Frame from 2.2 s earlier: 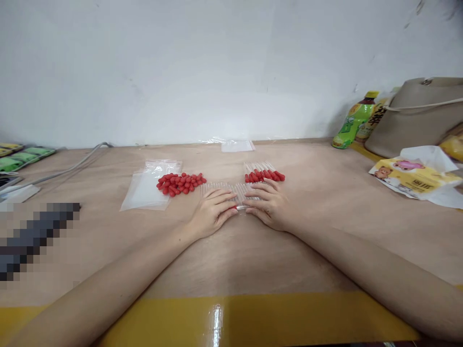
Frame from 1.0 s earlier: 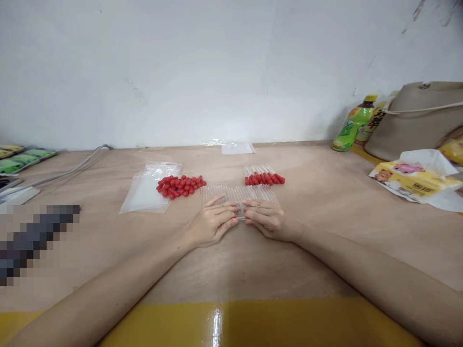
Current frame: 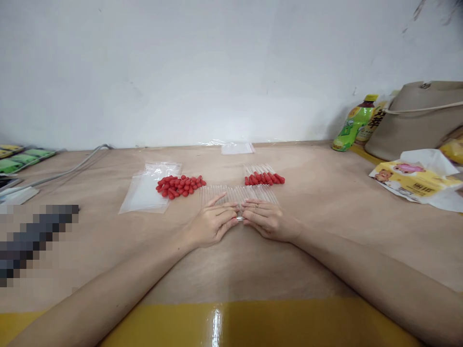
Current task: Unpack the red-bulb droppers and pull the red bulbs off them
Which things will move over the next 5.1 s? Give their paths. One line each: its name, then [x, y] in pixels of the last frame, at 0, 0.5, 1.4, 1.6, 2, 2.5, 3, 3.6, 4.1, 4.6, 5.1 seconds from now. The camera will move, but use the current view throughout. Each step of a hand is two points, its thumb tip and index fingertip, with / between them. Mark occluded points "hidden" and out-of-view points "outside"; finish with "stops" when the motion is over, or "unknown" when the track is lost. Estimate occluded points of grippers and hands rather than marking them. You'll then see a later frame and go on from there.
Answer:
red rubber bulb: [234, 219] [232, 222] [163, 187] hidden hidden hidden hidden hidden hidden hidden hidden
clear glass dropper tube: [242, 219] [243, 221] [258, 195] [257, 199] hidden hidden hidden hidden hidden hidden hidden
red rubber bulb: [247, 181] [247, 181] [247, 181] [247, 181] [247, 181] [247, 181] [255, 176] [234, 185] [228, 213] [232, 215] [232, 218]
clear glass dropper tube: hidden hidden hidden hidden hidden hidden [255, 168] [253, 178] [246, 213] [240, 215] [241, 218]
left hand: [235, 221]/[239, 220] [233, 224]/[237, 223] [176, 190]/[167, 188] [181, 193]/[170, 189] [180, 199]/[168, 192] [226, 190]/[221, 187] [264, 176]/[256, 173] [227, 188]/[225, 191] [219, 215]/[217, 220] [234, 218]/[238, 212] [233, 220]/[238, 218]
right hand: [246, 223]/[240, 220] [251, 224]/[243, 220] [261, 192]/[258, 193] [257, 195]/[255, 196] [250, 210]/[254, 200] [254, 205]/[257, 198] [261, 196]/[261, 198] [264, 194]/[268, 177] [250, 216]/[246, 210] [244, 217]/[240, 213] [247, 222]/[241, 219]

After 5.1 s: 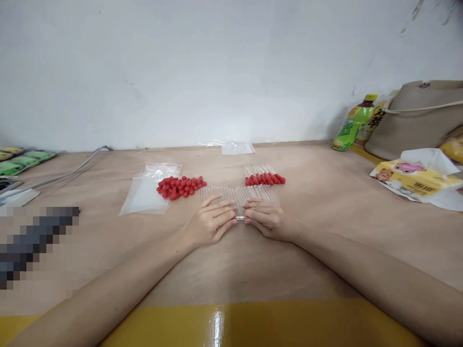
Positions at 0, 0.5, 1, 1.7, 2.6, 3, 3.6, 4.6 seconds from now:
red rubber bulb: [234, 219] [232, 220] [229, 224] [169, 169] hidden hidden hidden hidden
clear glass dropper tube: [242, 219] [243, 220] [244, 223] [260, 195] hidden hidden hidden hidden
red rubber bulb: hidden hidden hidden [248, 181] [248, 181] [247, 179] [241, 178] [235, 212]
clear glass dropper tube: hidden hidden hidden hidden hidden [246, 170] [245, 168] [243, 212]
left hand: [235, 221]/[239, 219] [231, 223]/[236, 220] [230, 226]/[236, 224] [171, 173]/[170, 165] [218, 202]/[215, 200] [251, 181]/[242, 182] [240, 181]/[235, 186] [236, 216]/[239, 212]
right hand: [248, 222]/[242, 220] [249, 223]/[245, 220] [252, 225]/[243, 222] [261, 194]/[256, 190] [241, 208]/[249, 198] [259, 202]/[258, 204] [260, 202]/[256, 199] [247, 215]/[242, 210]

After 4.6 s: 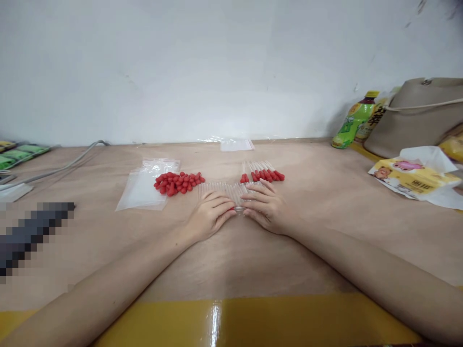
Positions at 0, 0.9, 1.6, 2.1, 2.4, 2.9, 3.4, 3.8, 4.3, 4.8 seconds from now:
red rubber bulb: [233, 209] [231, 217] [226, 217] [153, 177] [157, 183] hidden hidden hidden hidden hidden
clear glass dropper tube: [241, 209] [241, 216] [244, 215] [263, 192] [262, 193] hidden hidden hidden hidden hidden
red rubber bulb: [244, 179] [244, 179] [244, 179] [244, 179] [244, 179] [244, 179] [244, 179] [243, 176] [220, 199] [228, 209]
clear glass dropper tube: hidden hidden hidden hidden hidden hidden hidden [245, 167] [239, 190] [239, 208]
left hand: [235, 213]/[237, 209] [233, 219]/[234, 220] [226, 217]/[230, 217] [153, 181]/[154, 177] [165, 189]/[158, 189] [166, 185]/[158, 189] [230, 186]/[224, 186] [250, 177]/[240, 183] [224, 200]/[218, 201] [232, 213]/[235, 205]
right hand: [245, 212]/[241, 207] [249, 219]/[243, 217] [259, 216]/[249, 212] [265, 191]/[259, 186] [265, 189]/[260, 188] [254, 195]/[252, 191] [253, 197]/[252, 194] [253, 196]/[249, 194] [254, 197]/[254, 177] [246, 209]/[242, 206]

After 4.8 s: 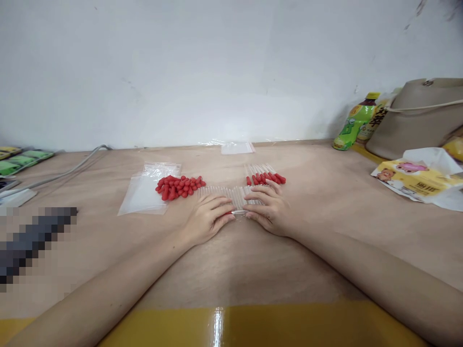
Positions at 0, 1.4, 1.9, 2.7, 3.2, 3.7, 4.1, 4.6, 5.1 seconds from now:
red rubber bulb: [229, 213] [205, 196] [148, 181] [157, 185] hidden hidden hidden hidden hidden
clear glass dropper tube: [241, 212] [265, 192] [261, 193] [263, 196] hidden hidden hidden hidden hidden
red rubber bulb: [249, 181] [249, 181] [249, 181] [249, 181] [248, 177] [236, 176] [211, 198] [225, 208] [232, 216]
clear glass dropper tube: [247, 171] [247, 171] [247, 171] [247, 171] [247, 169] [239, 165] [225, 187] [243, 207] [240, 215]
left hand: [233, 217]/[236, 208] [204, 199]/[207, 194] [153, 185]/[148, 179] [160, 181]/[155, 184] [256, 179]/[243, 184] [237, 177]/[231, 184] [213, 201]/[210, 200] [225, 212]/[224, 208] [233, 219]/[236, 214]
right hand: [248, 213]/[244, 209] [267, 194]/[262, 190] [263, 193]/[258, 191] [264, 187]/[263, 188] [265, 193]/[264, 194] [274, 230]/[262, 185] [260, 219]/[257, 184] [249, 210]/[246, 204] [243, 218]/[240, 215]

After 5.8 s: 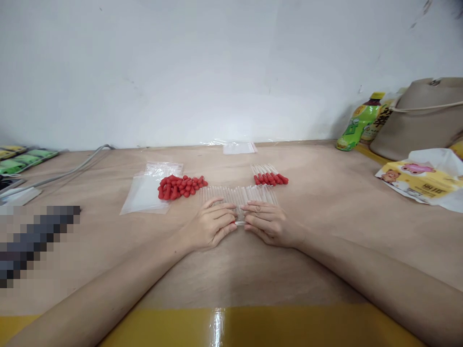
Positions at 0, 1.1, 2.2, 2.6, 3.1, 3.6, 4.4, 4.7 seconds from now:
red rubber bulb: [234, 224] [157, 172] hidden hidden hidden hidden hidden hidden
clear glass dropper tube: [242, 224] [261, 194] hidden hidden hidden hidden hidden hidden
red rubber bulb: [285, 180] [285, 180] [285, 180] [283, 178] [279, 178] [261, 178] [249, 209] [244, 222]
clear glass dropper tube: hidden hidden hidden [276, 169] [270, 171] [247, 173] [238, 217] [238, 221]
left hand: [234, 225]/[238, 225] [161, 176]/[163, 170] [152, 178]/[147, 181] [213, 205]/[212, 204] [223, 204]/[222, 205] [220, 202]/[226, 192] [236, 218]/[240, 215] [235, 222]/[238, 221]
right hand: [248, 227]/[244, 227] [263, 198]/[255, 191] [235, 198]/[242, 196] [278, 172]/[281, 172] [268, 176]/[271, 178] [266, 183]/[261, 180] [245, 219]/[238, 216] [246, 223]/[240, 220]

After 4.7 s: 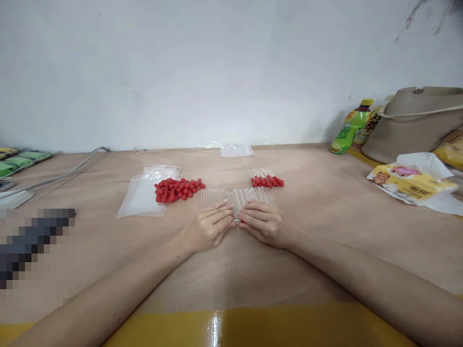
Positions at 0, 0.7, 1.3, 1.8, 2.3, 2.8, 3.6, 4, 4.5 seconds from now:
red rubber bulb: [242, 224] hidden hidden [244, 226] [250, 225] [289, 190] [275, 196] stops
clear glass dropper tube: [235, 223] [236, 223] [237, 223] [237, 225] [239, 223] [198, 196] [203, 203] hidden hidden
left hand: [232, 224]/[236, 223] [233, 223]/[236, 220] [235, 225]/[237, 224] [232, 228]/[237, 226] [228, 225]/[235, 224] [194, 195]/[200, 190] [211, 223]/[211, 199] [207, 222]/[210, 200] [203, 214]/[208, 203]
right hand: [243, 225]/[237, 222] [243, 227]/[238, 219] [244, 227]/[238, 220] [248, 227]/[242, 221] [260, 225]/[248, 221] [280, 189]/[285, 187] [279, 187]/[278, 189] [281, 181]/[284, 177] [283, 178]/[282, 180]

